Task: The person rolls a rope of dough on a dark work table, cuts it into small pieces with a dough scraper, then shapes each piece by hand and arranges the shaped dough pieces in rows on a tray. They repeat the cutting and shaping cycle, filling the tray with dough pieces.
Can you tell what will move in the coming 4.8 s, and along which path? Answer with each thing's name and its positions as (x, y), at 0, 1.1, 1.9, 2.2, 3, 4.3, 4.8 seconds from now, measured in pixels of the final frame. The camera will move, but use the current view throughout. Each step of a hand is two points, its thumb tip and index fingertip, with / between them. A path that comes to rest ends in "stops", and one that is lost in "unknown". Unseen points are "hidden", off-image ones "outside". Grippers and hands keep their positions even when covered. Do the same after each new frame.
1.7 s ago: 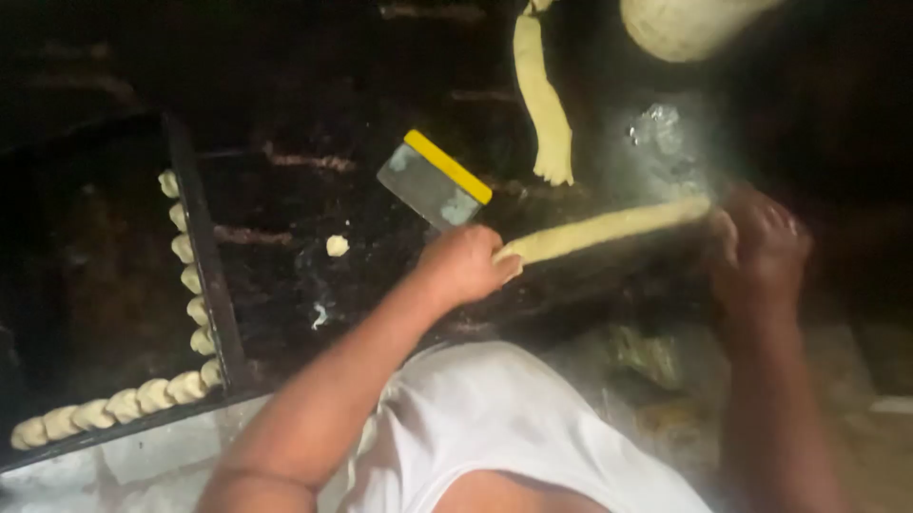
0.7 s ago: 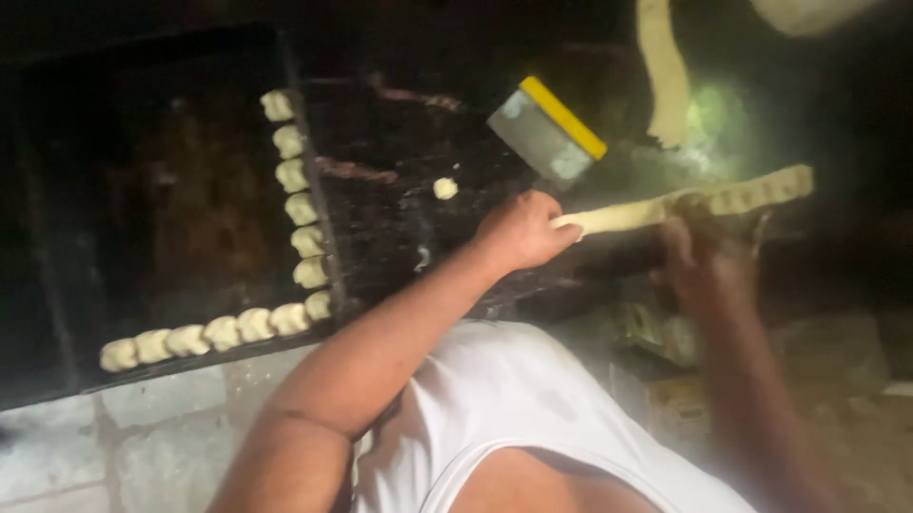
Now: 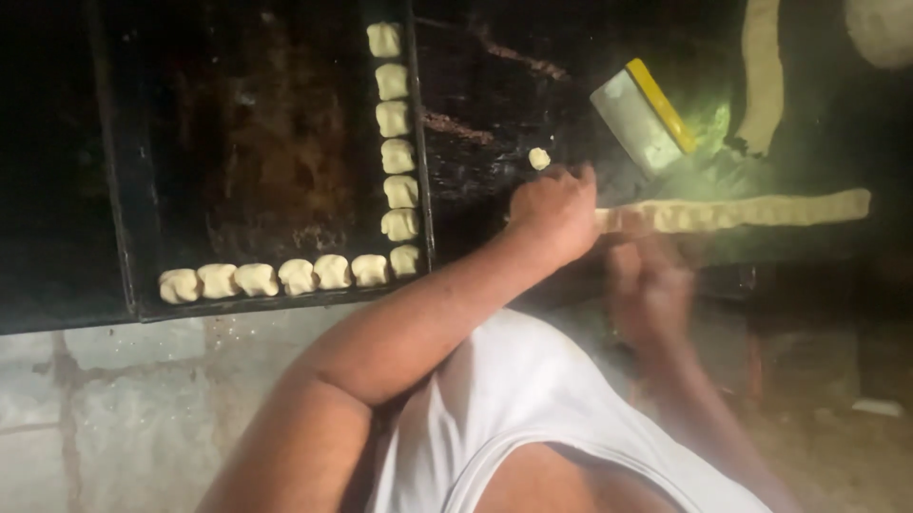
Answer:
dough scraper with yellow handle: (643, 117) (658, 199) (876, 221) outside (566, 137) stops
long rolled dough rope: (713, 215) (742, 208) hidden hidden hidden hidden hidden
small dough ball: (539, 158) (539, 158) (539, 158) (539, 158) (539, 158) (653, 261) hidden
cut dough piece: hidden hidden (637, 231) (637, 231) (591, 239) (558, 222) (580, 239)
left hand: (591, 218)/(576, 193) (572, 220)/(571, 209) (559, 226)/(554, 206) (546, 236)/(542, 213) (530, 235)/(526, 213) (541, 225)/(542, 187) (570, 236)/(566, 229)
right hand: (604, 251)/(610, 220) (672, 183)/(716, 149) (829, 209)/(840, 192) (896, 189)/(887, 176) (572, 240)/(563, 218) (672, 261)/(658, 245) (568, 217)/(576, 200)

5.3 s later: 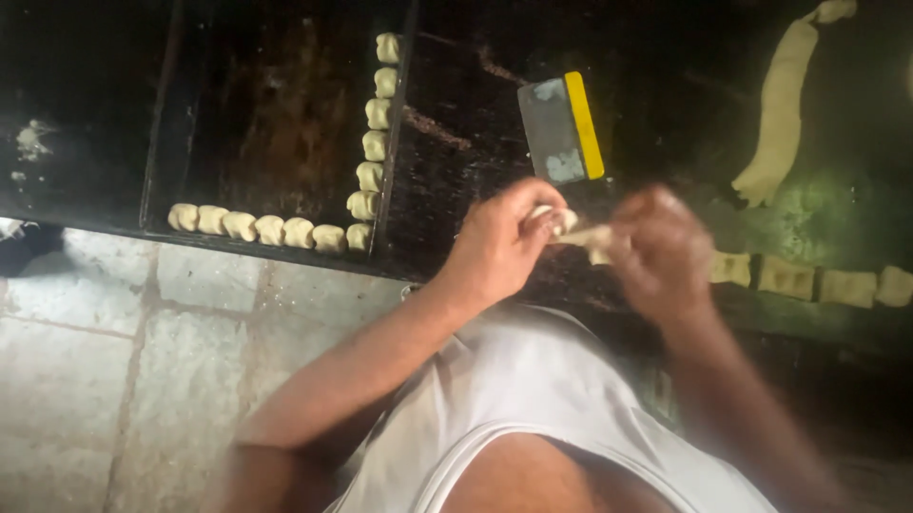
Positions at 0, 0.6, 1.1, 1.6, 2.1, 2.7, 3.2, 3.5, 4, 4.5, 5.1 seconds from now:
cut dough piece: (573, 231) (575, 223) (543, 222) (522, 217) (525, 210) outside (456, 13) (459, 31) (434, 27) (425, 24) outside
cut dough piece: (645, 256) (645, 256) (645, 256) (645, 256) (645, 256) (645, 256) (645, 256) (645, 256) (645, 256) (645, 256) (606, 258)
left hand: (560, 221)/(565, 205) (577, 240)/(588, 219) (538, 236)/(549, 224) (440, 161)/(444, 131) (453, 46)/(452, 27) outside (461, 1)/outside (460, 21)/(466, 12) (434, 44)/(424, 29) (422, 17)/(421, 4) (589, 239)/(600, 193)
right hand: (593, 234)/(599, 222) (583, 227)/(600, 214) (558, 204)/(549, 181) (560, 205)/(562, 192) (542, 232)/(542, 195) outside (545, 189)/(544, 170) (636, 243)/(635, 220) (680, 254)/(678, 240) (702, 249)/(703, 241) (628, 258)/(634, 249)

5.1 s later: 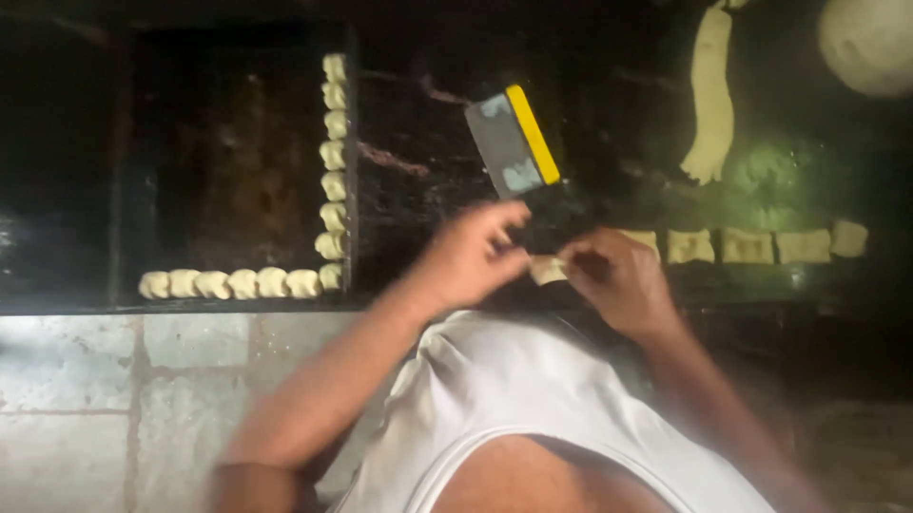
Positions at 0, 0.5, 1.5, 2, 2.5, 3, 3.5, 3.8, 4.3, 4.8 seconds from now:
flat dough strip with torn end: (712, 91) (692, 65) (642, 72) stops
cut dough piece: (549, 268) (500, 243) (457, 212) (472, 218) (484, 223) (426, 245) (431, 231) (409, 223) (464, 232) (388, 241)
left hand: (522, 256)/(524, 211) (499, 243)/(506, 235) (504, 245)/(494, 235) (483, 216)/(494, 190) (497, 237)/(485, 240) (438, 251)/(415, 263) (460, 235)/(471, 208) (440, 215)/(440, 196) (365, 202)/(305, 140) (295, 239)/(279, 209)
right hand: (569, 265)/(574, 255) (689, 154)/(679, 146) (494, 212)/(494, 202) (519, 253)/(524, 241) (535, 214)/(540, 199) (474, 236)/(470, 202) (482, 260)/(484, 230) (470, 230)/(456, 221) (484, 215)/(488, 212) (439, 193)/(438, 187)

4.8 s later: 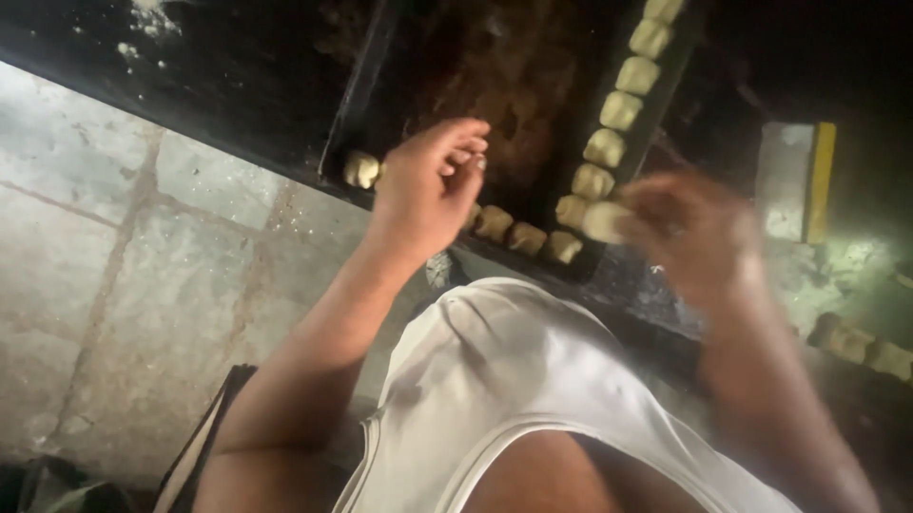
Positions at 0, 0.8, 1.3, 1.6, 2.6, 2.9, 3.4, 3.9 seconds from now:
cut dough piece: (605, 221) (547, 210) (513, 178) stops
cut dough piece: (845, 339) (794, 319) (780, 313) (722, 315) (744, 270) (695, 229) (571, 215) (500, 193)
left hand: (476, 161)/(481, 121) (539, 209)/(549, 204) (651, 234)/(663, 206) (683, 311)/(683, 295) (688, 274)/(715, 263) (676, 242)/(684, 215) (547, 212)/(539, 143) (486, 187)/(504, 164)
right hand: (652, 191)/(644, 182) (791, 266)/(787, 261) (783, 329)/(793, 317) (697, 308)/(706, 295) (731, 265)/(742, 259) (661, 268)/(683, 260) (582, 216)/(582, 206) (556, 194)/(530, 160)

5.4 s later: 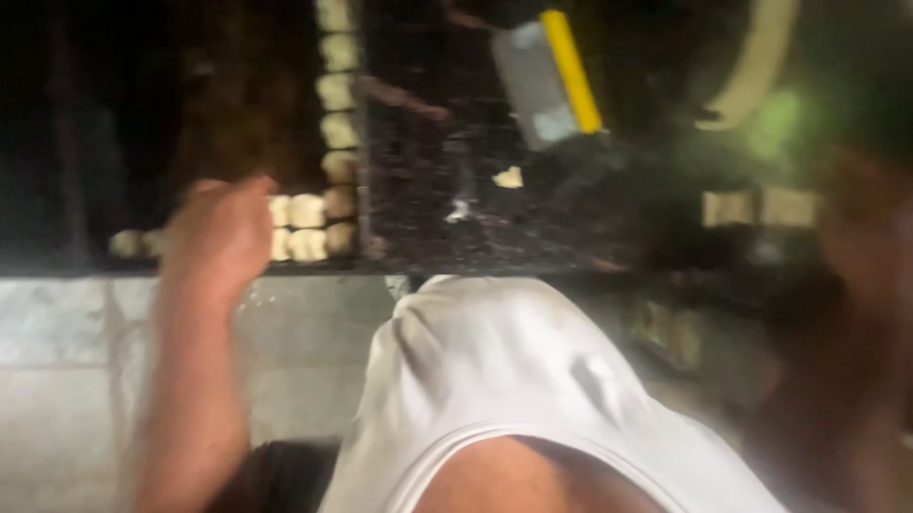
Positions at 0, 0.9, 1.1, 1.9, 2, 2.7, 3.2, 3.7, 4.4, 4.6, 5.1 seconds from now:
flat dough strip with torn end: (765, 50) (752, 29) (721, 21) (642, 84) stops
cut dough piece: (729, 208) (463, 194) (413, 180) (491, 207) (501, 201) (510, 202) (476, 207) (496, 208) (516, 208) (417, 213) (260, 267)
left hand: (270, 208)/(284, 194) (462, 203)/(470, 191) (419, 190)/(420, 172) (515, 243)/(504, 217) (526, 230)/(511, 218) (519, 227)/(505, 231) (495, 217)/(504, 184) (483, 217)/(461, 177) (227, 231)/(207, 207) (234, 242)/(211, 222) (317, 237)/(324, 235)
right hand: (874, 205)/(876, 194) (719, 114)/(713, 107) (658, 176)/(656, 181) (517, 196)/(512, 168) (522, 192)/(520, 168) (532, 191)/(522, 166) (500, 239)/(517, 214) (511, 220)/(485, 190) (543, 189)/(543, 176) (463, 182)/(464, 173) (383, 167)/(373, 150)

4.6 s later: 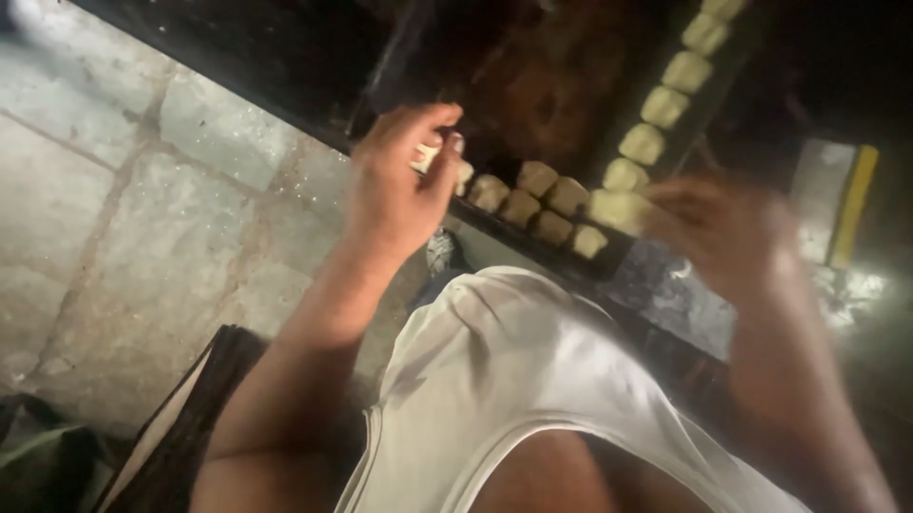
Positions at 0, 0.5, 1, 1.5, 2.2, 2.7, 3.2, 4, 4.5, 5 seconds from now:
cut dough piece: (621, 211) (503, 181) (504, 147) stops
cut dough piece: hidden hidden hidden (847, 386) (816, 319) (797, 314) (770, 292) (678, 265) (434, 152) (478, 155)
left hand: (458, 142)/(457, 111) (494, 178)/(504, 180) (487, 148)/(502, 133) (724, 306)/(749, 277) (769, 303)/(767, 296) (733, 310)/(749, 292) (687, 276)/(694, 246) (433, 127)/(433, 89) (434, 147)/(437, 122) (458, 156)/(479, 149)
right hand: (652, 205)/(648, 197) (621, 154)/(617, 134) (905, 381)/(909, 367) (831, 397)/(852, 384) (745, 318)/(774, 320) (745, 298)/(770, 290) (739, 278)/(766, 257) (683, 268)/(692, 255) (500, 172)/(498, 142) (774, 241)/(773, 233)

